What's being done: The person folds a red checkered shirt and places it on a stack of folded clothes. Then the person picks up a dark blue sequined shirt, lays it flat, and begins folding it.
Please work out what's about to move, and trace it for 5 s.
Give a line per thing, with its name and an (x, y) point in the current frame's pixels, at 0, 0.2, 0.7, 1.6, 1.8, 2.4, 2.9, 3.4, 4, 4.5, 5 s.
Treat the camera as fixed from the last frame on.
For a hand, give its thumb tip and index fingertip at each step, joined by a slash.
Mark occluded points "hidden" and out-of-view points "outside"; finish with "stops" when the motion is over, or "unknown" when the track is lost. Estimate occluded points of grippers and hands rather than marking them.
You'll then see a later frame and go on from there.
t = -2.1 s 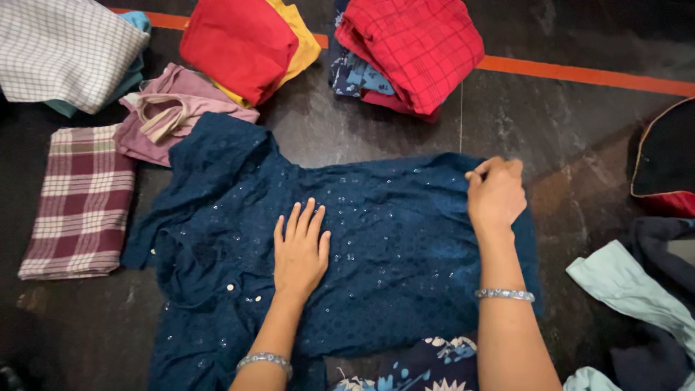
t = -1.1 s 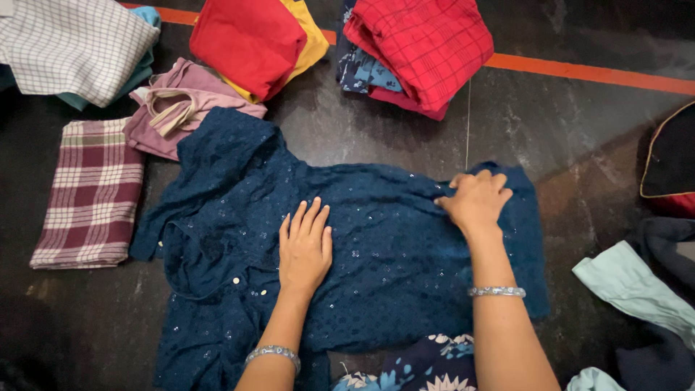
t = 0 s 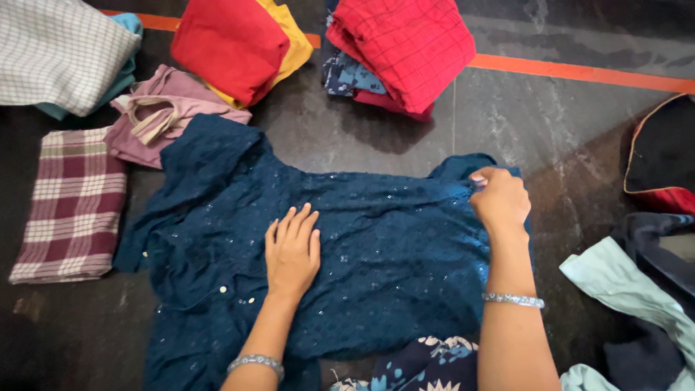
dark blue sequined shirt: (328, 258) (328, 258) (329, 252) (331, 261) (334, 264) (347, 252) (338, 245) (335, 240) stops
left hand: (315, 231)/(314, 212) (325, 203)/(322, 199) (416, 184)/(414, 175) (354, 202)/(350, 188) (319, 201)/(320, 189) (285, 206)/(270, 169) (255, 212)/(231, 189) (249, 213)/(222, 192) (244, 216)/(224, 194) stops
right hand: (479, 189)/(474, 175) (471, 180)/(478, 171) (464, 170)/(468, 158) (455, 169)/(444, 160) (474, 176)/(458, 159) (482, 178)/(513, 142) (305, 242)/(316, 195) (324, 226)/(328, 184) (382, 168)/(429, 152) (393, 171)/(436, 154) (354, 192)/(376, 160)

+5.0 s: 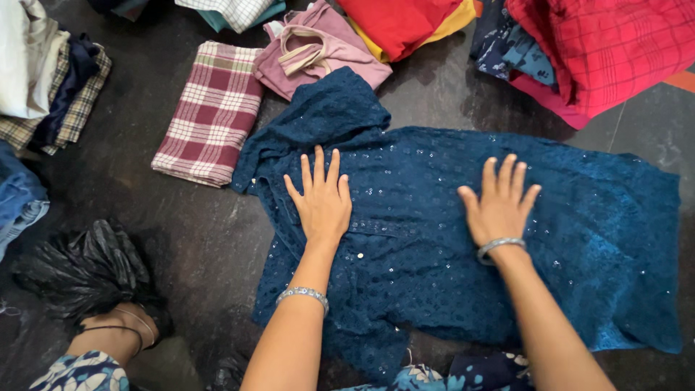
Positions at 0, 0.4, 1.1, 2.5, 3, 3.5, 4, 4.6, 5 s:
dark blue sequined shirt: (437, 230) (437, 230) (437, 230) (438, 224) (431, 209) (429, 207) stops
left hand: (344, 178)/(335, 150) (344, 178)/(334, 150) (343, 179)/(333, 151) (396, 205)/(400, 193) (395, 214)/(391, 180) (392, 210)/(388, 178) (387, 207)/(386, 181) (382, 205)/(385, 182) (381, 203)/(384, 180)
right hand: (465, 186)/(500, 159) (555, 170)/(632, 173) (537, 167)/(606, 159) (476, 199)/(513, 169) (465, 194)/(497, 158) (441, 208)/(472, 164) (465, 212)/(495, 170) (463, 265)/(496, 223) (459, 252)/(491, 207)

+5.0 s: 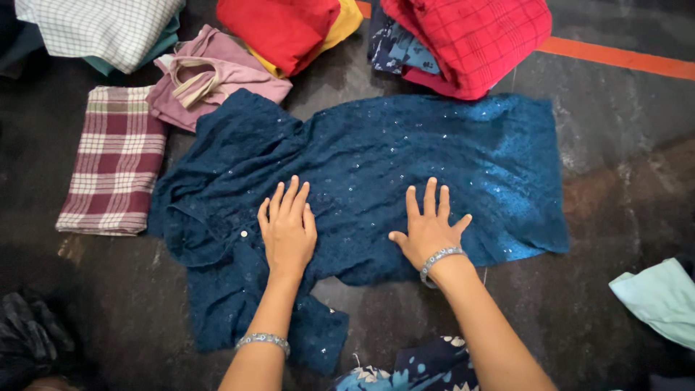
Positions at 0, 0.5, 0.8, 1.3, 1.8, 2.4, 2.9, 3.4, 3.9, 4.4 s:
dark blue sequined shirt: (350, 198) (349, 194) (350, 194) (355, 196) (351, 193) (356, 190) (353, 190) (354, 181) (352, 181) (347, 186)
left hand: (306, 207)/(304, 184) (302, 207)/(300, 192) (301, 210)/(299, 193) (314, 219)/(301, 193) (315, 215)/(300, 192) (335, 226)/(329, 200) (296, 278)/(313, 247) (328, 232)/(319, 213) (222, 220)/(237, 198) (211, 202)/(225, 194)
right hand: (391, 237)/(412, 188) (399, 230)/(410, 181) (402, 230)/(411, 180) (397, 229)/(412, 181) (406, 225)/(408, 180) (420, 216)/(418, 169) (430, 209)/(427, 168) (341, 247)/(341, 196) (418, 202)/(417, 173) (418, 187)/(430, 165)

